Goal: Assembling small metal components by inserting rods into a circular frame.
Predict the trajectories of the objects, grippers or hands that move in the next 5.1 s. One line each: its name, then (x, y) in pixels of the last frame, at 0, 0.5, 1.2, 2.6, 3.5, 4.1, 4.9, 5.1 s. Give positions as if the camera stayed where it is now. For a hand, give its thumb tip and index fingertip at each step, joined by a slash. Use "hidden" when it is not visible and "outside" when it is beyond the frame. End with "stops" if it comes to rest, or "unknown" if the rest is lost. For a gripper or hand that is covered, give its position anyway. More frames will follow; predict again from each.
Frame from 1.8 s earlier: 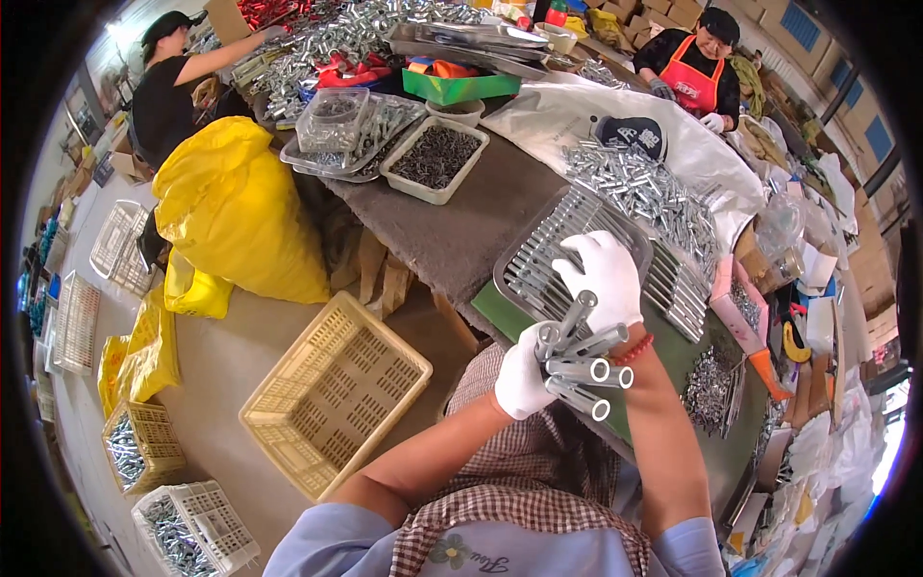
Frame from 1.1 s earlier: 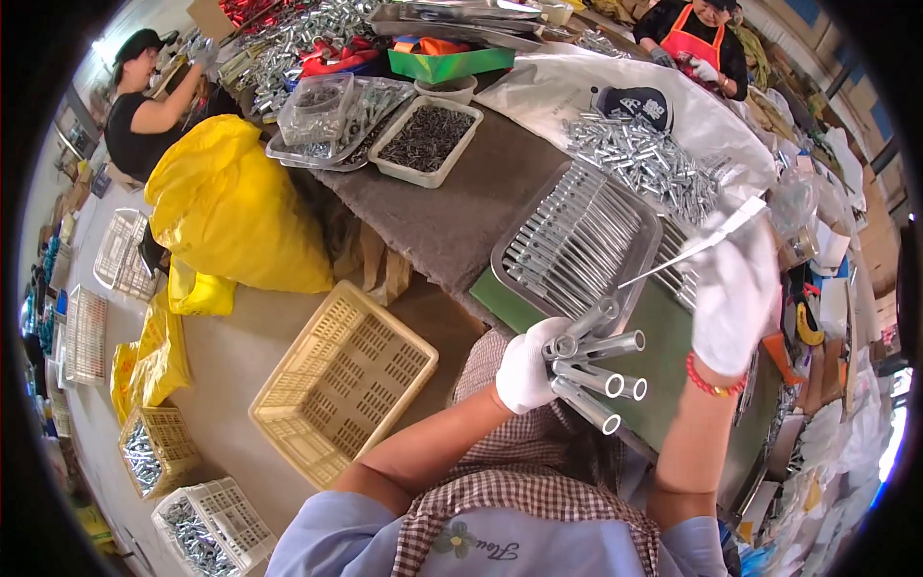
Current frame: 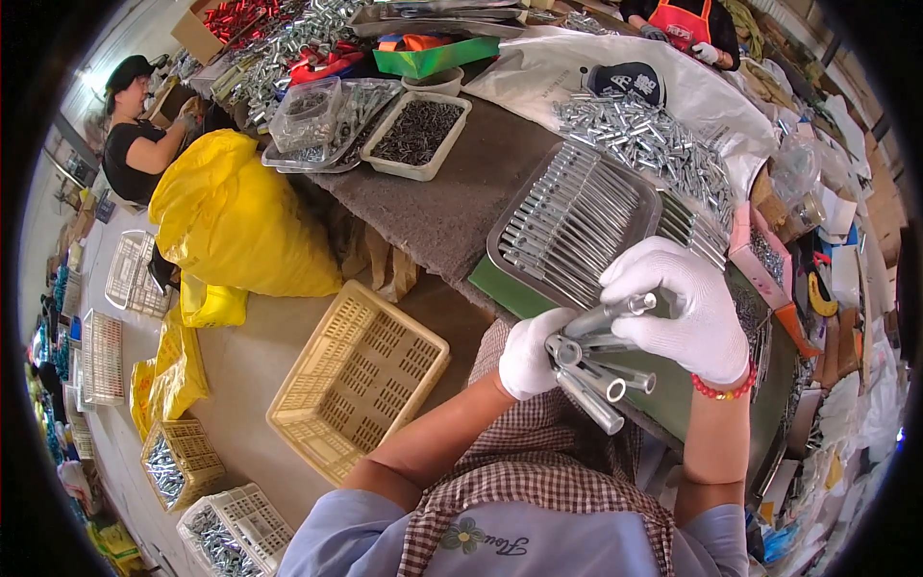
bunch of silver metal tubes: (588, 361) (590, 358) (585, 357) (583, 355) (575, 340) (580, 340) (566, 332) (565, 331)
thin metal rod with thick end: hidden hidden hidden hidden (714, 354) (695, 352) (653, 339) (651, 335)
left hand: (583, 359)/(578, 322) (581, 359)/(572, 315) (578, 351)/(569, 327) (578, 349)/(565, 335) (583, 352)/(566, 317) (588, 357)/(563, 303) (576, 354)/(558, 298) (572, 350)/(549, 291)
right hand: (622, 315)/(614, 285) (563, 217)/(569, 202) (731, 310)/(744, 267) (565, 204)/(571, 188) (717, 356)/(741, 319) (682, 352)/(704, 325) (578, 206)/(581, 192) (569, 204)/(576, 190)

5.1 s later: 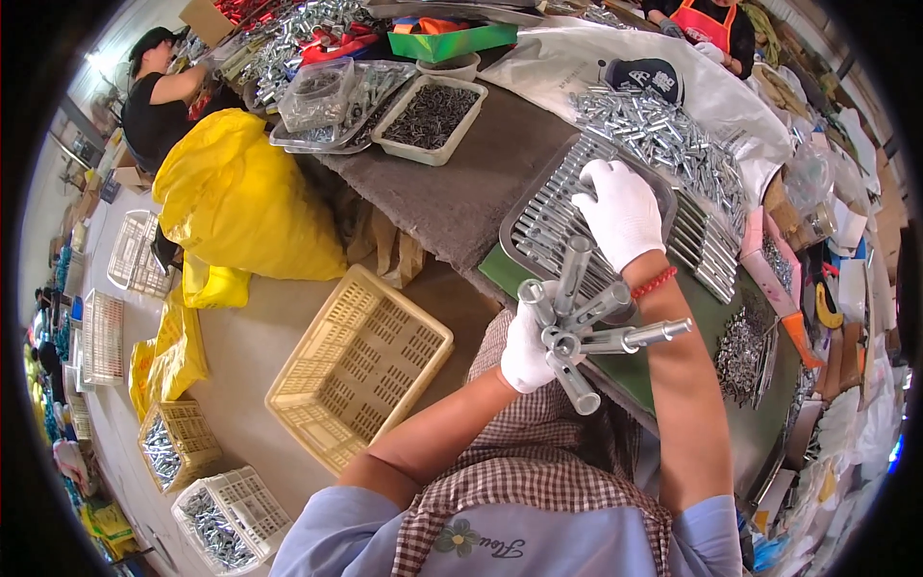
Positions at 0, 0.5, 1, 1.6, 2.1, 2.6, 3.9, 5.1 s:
bunch of silver metal tubes: (573, 325) (552, 290) (596, 332) (614, 340) (609, 343) (601, 326) (587, 317) (593, 300)
thin metal rod with thick end: hidden (686, 192) (698, 286) (660, 316) (636, 328) hidden hidden hidden
left hand: (578, 344)/(557, 283) (558, 306)/(545, 270) (587, 344)/(573, 292) (600, 345)/(592, 293) (598, 346)/(589, 292) (594, 341)/(569, 284) (591, 335)/(564, 273) (588, 329)/(558, 265)
right hand: (580, 195)/(589, 181) (701, 182)/(694, 153) (697, 299)/(706, 228) (655, 321)/(659, 289) (639, 331)/(631, 289) (584, 188)/(594, 175) (617, 339)/(614, 305) (768, 346)/(791, 302)

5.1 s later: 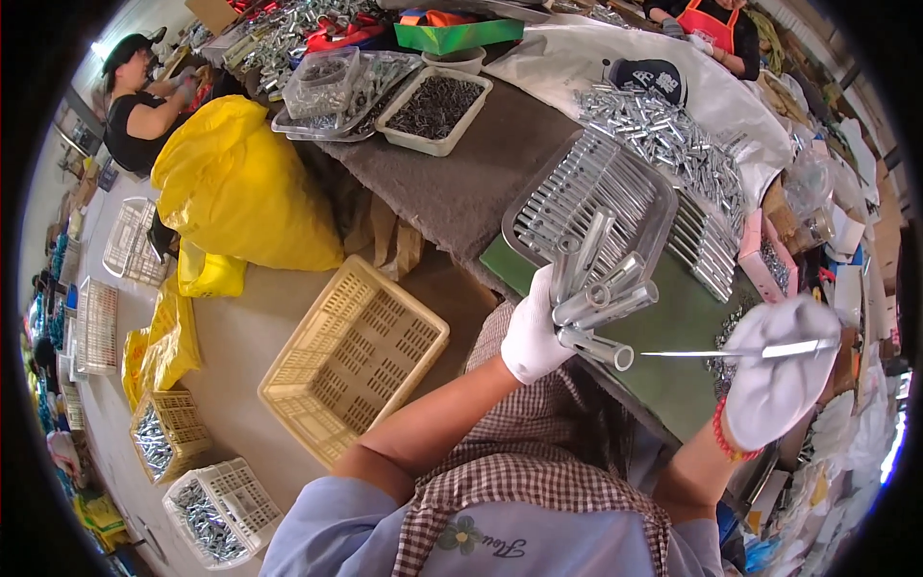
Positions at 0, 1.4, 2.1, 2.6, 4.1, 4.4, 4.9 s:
bunch of silver metal tubes: (594, 296) (638, 337) (711, 394) (724, 375) (712, 306) (714, 304) (709, 315)
thin metal rod with thick end: (750, 352) (697, 362) hidden hidden hidden hidden hidden
left hand: (588, 324)/(561, 260) (622, 334)/(604, 284) (679, 396)/(674, 349) (697, 386)/(712, 336) (689, 338)/(716, 283) (690, 340)/(715, 286) (687, 310)/(699, 269)
right hand: (768, 340)/(791, 298) (674, 374)/(705, 324) (706, 444)/(779, 351) (715, 356)/(749, 321) (702, 425)/(718, 413) (702, 424)/(717, 413) (700, 421)/(709, 411)

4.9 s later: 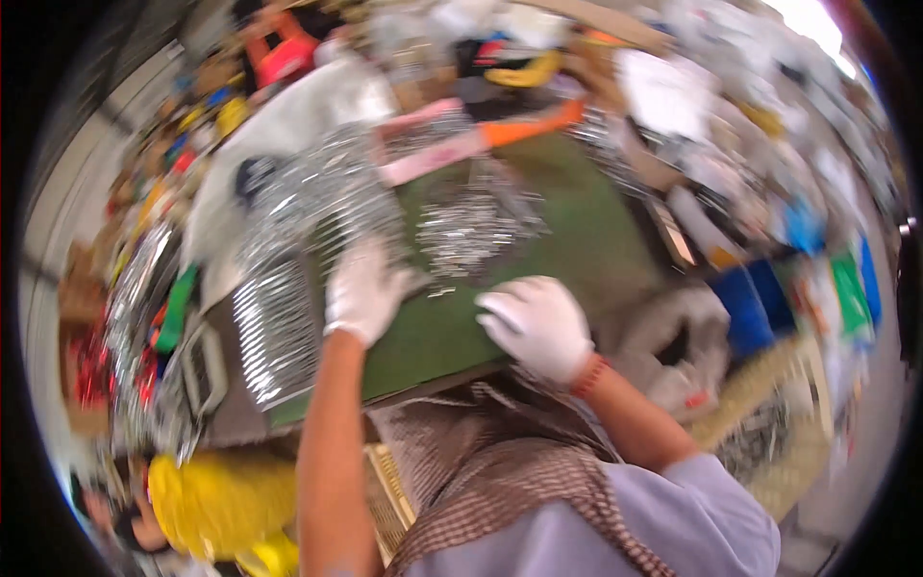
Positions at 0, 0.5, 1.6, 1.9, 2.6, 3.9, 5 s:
bunch of silver metal tubes: hidden hidden hidden hidden (692, 391) (602, 413) (599, 413)
left hand: (399, 272)/(374, 239) (378, 270)/(365, 233) (495, 331)/(499, 300) (506, 342)/(507, 313) (704, 368)/(716, 369) (605, 397)/(618, 405) (601, 404)/(613, 410)
right hand: (489, 322)/(487, 306) (752, 368)/(752, 356) (762, 428)/(772, 432) (752, 438)/(760, 437) (686, 441)/(688, 432) (755, 435)/(773, 447) (761, 435)/(767, 447)

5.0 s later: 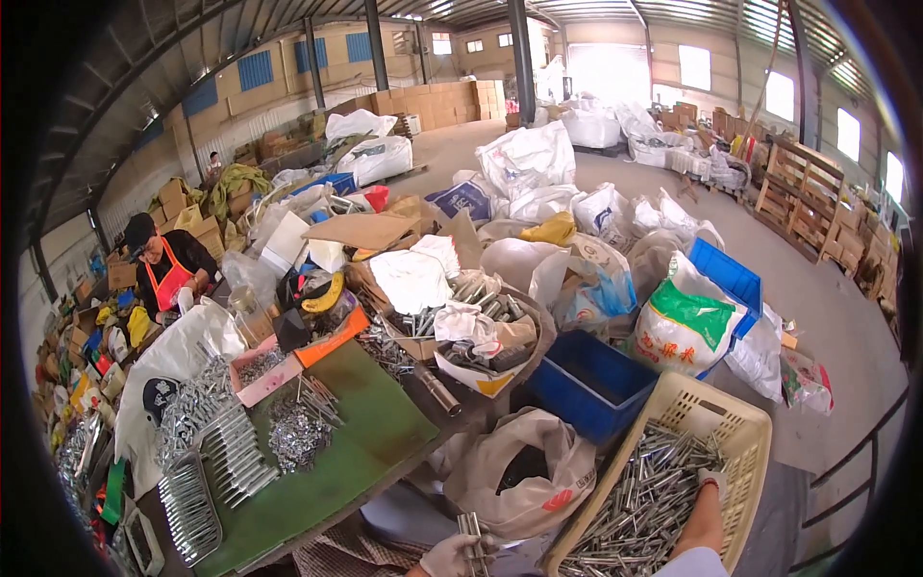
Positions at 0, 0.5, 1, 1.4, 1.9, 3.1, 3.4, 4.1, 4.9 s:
bunch of silver metal tubes: (473, 544) (469, 546) (477, 544) (480, 544) (481, 542) (447, 517) (468, 541) (455, 528) (458, 530)
handful of silver metal tubes: hidden hidden hidden (711, 478) (691, 458) (497, 506) (496, 505) (510, 490) (484, 511)
left hand: (472, 536)/(486, 537) (468, 538)/(483, 539) (473, 535)/(489, 536) (476, 535)/(493, 533) (485, 528)/(501, 524) (460, 512)/(462, 505) (483, 549)/(496, 527) (476, 534)/(471, 517) (449, 523)/(463, 513)
right hand: (703, 473)/(720, 475) (689, 468)/(701, 478) (700, 483)/(717, 474) (698, 497)/(711, 494) (680, 477)/(688, 467) (502, 529)/(510, 514) (502, 525)/(507, 513) (512, 518)/(516, 507) (481, 550)/(489, 527)

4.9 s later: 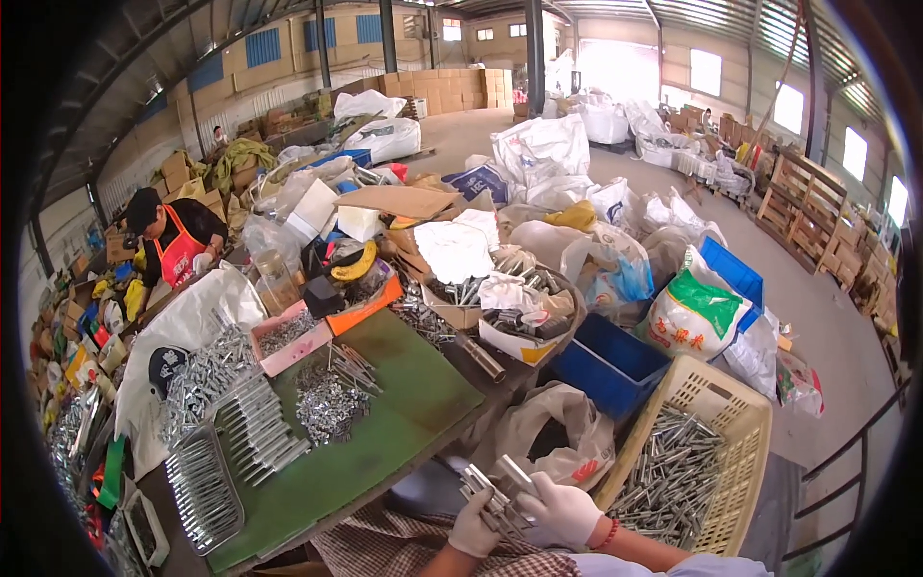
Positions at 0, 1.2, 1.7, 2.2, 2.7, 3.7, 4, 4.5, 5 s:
bunch of silver metal tubes: (490, 502) (516, 524) (500, 516) (507, 517) (509, 522) (343, 463) (303, 446) (314, 504) (298, 515)
left hand: (482, 495)/(494, 484) (506, 498)/(522, 492) (497, 502)/(515, 499) (500, 505)/(518, 506) (506, 508)/(525, 506) (375, 478)/(301, 432) (335, 472)/(269, 433) (310, 517)/(281, 493) (288, 525)/(275, 514)
right hand: (521, 518)/(526, 495) (501, 474)/(502, 458) (692, 438)/(703, 431) (666, 502)/(665, 493) (734, 434)/(734, 430) (347, 515)/(318, 418) (293, 472)/(281, 403) (290, 476)/(264, 421) (300, 448)/(300, 445)

